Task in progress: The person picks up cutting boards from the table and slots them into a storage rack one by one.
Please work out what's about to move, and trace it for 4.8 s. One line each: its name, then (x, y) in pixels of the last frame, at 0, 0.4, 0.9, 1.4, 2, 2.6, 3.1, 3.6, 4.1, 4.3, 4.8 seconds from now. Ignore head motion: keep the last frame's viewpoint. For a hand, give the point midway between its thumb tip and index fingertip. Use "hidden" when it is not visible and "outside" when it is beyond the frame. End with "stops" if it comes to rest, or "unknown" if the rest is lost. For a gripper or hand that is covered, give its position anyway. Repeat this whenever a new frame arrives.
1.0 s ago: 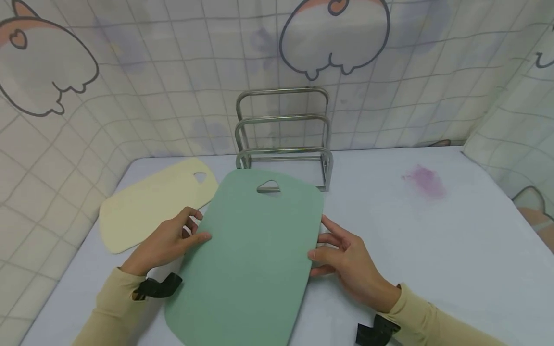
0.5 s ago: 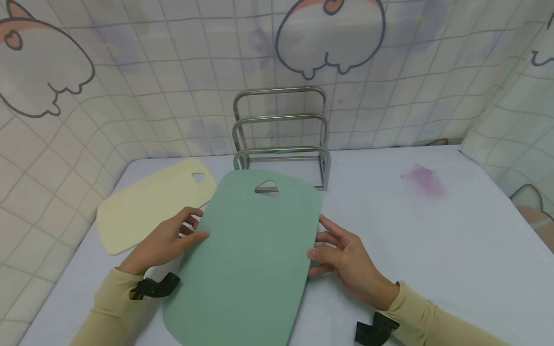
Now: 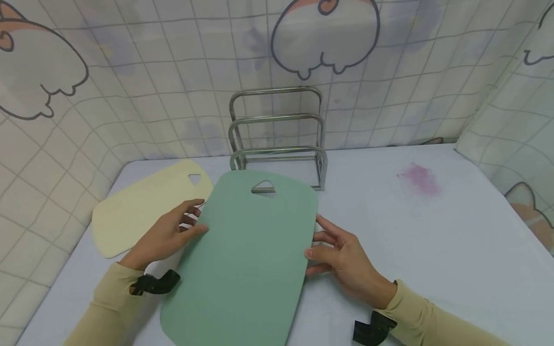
left hand: (208, 212) (211, 206) (215, 200) (216, 201) (216, 203) (215, 207) (214, 210) stops

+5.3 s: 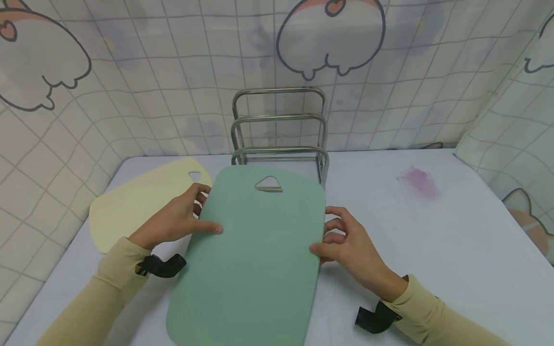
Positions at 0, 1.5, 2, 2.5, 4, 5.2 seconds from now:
green cutting board: (253, 250) (261, 246) (267, 242) (269, 240) (281, 232) (293, 225)
left hand: (219, 208) (222, 200) (225, 197) (226, 197) (234, 189) (242, 181)
right hand: (313, 227) (321, 216) (327, 211) (330, 209) (342, 198) (353, 189)

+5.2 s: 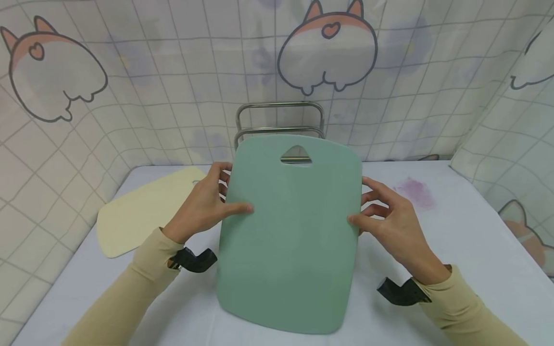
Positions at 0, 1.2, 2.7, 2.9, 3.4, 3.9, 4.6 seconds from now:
green cutting board: (292, 230) (302, 224) (313, 215) (315, 213) (318, 211) (322, 208) (326, 204)
left hand: (244, 188) (252, 183) (258, 178) (259, 178) (262, 178) (264, 175) (265, 173)
right hand: (349, 196) (362, 189) (377, 183) (379, 182) unknown

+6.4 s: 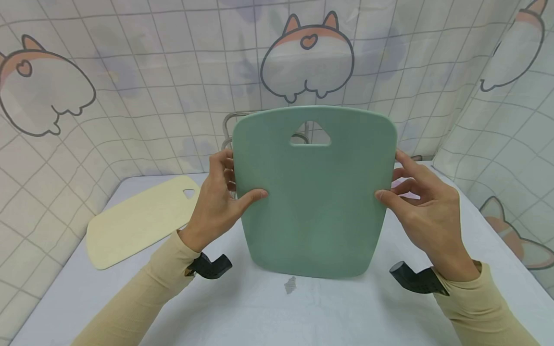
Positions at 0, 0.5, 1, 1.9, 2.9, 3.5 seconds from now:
green cutting board: (313, 197) (315, 196) (314, 196) (312, 195) (316, 193) (323, 190)

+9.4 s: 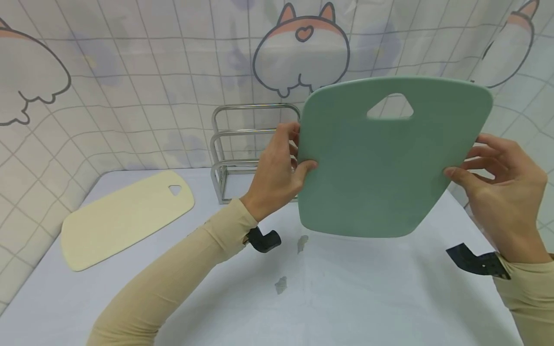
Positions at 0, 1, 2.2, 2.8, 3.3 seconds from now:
green cutting board: (383, 162) (390, 155) (394, 149) (397, 147) (398, 145)
left hand: (308, 149) (315, 141) (321, 135) (324, 133) (325, 132)
right hand: (451, 156) (460, 148) (461, 142) stops

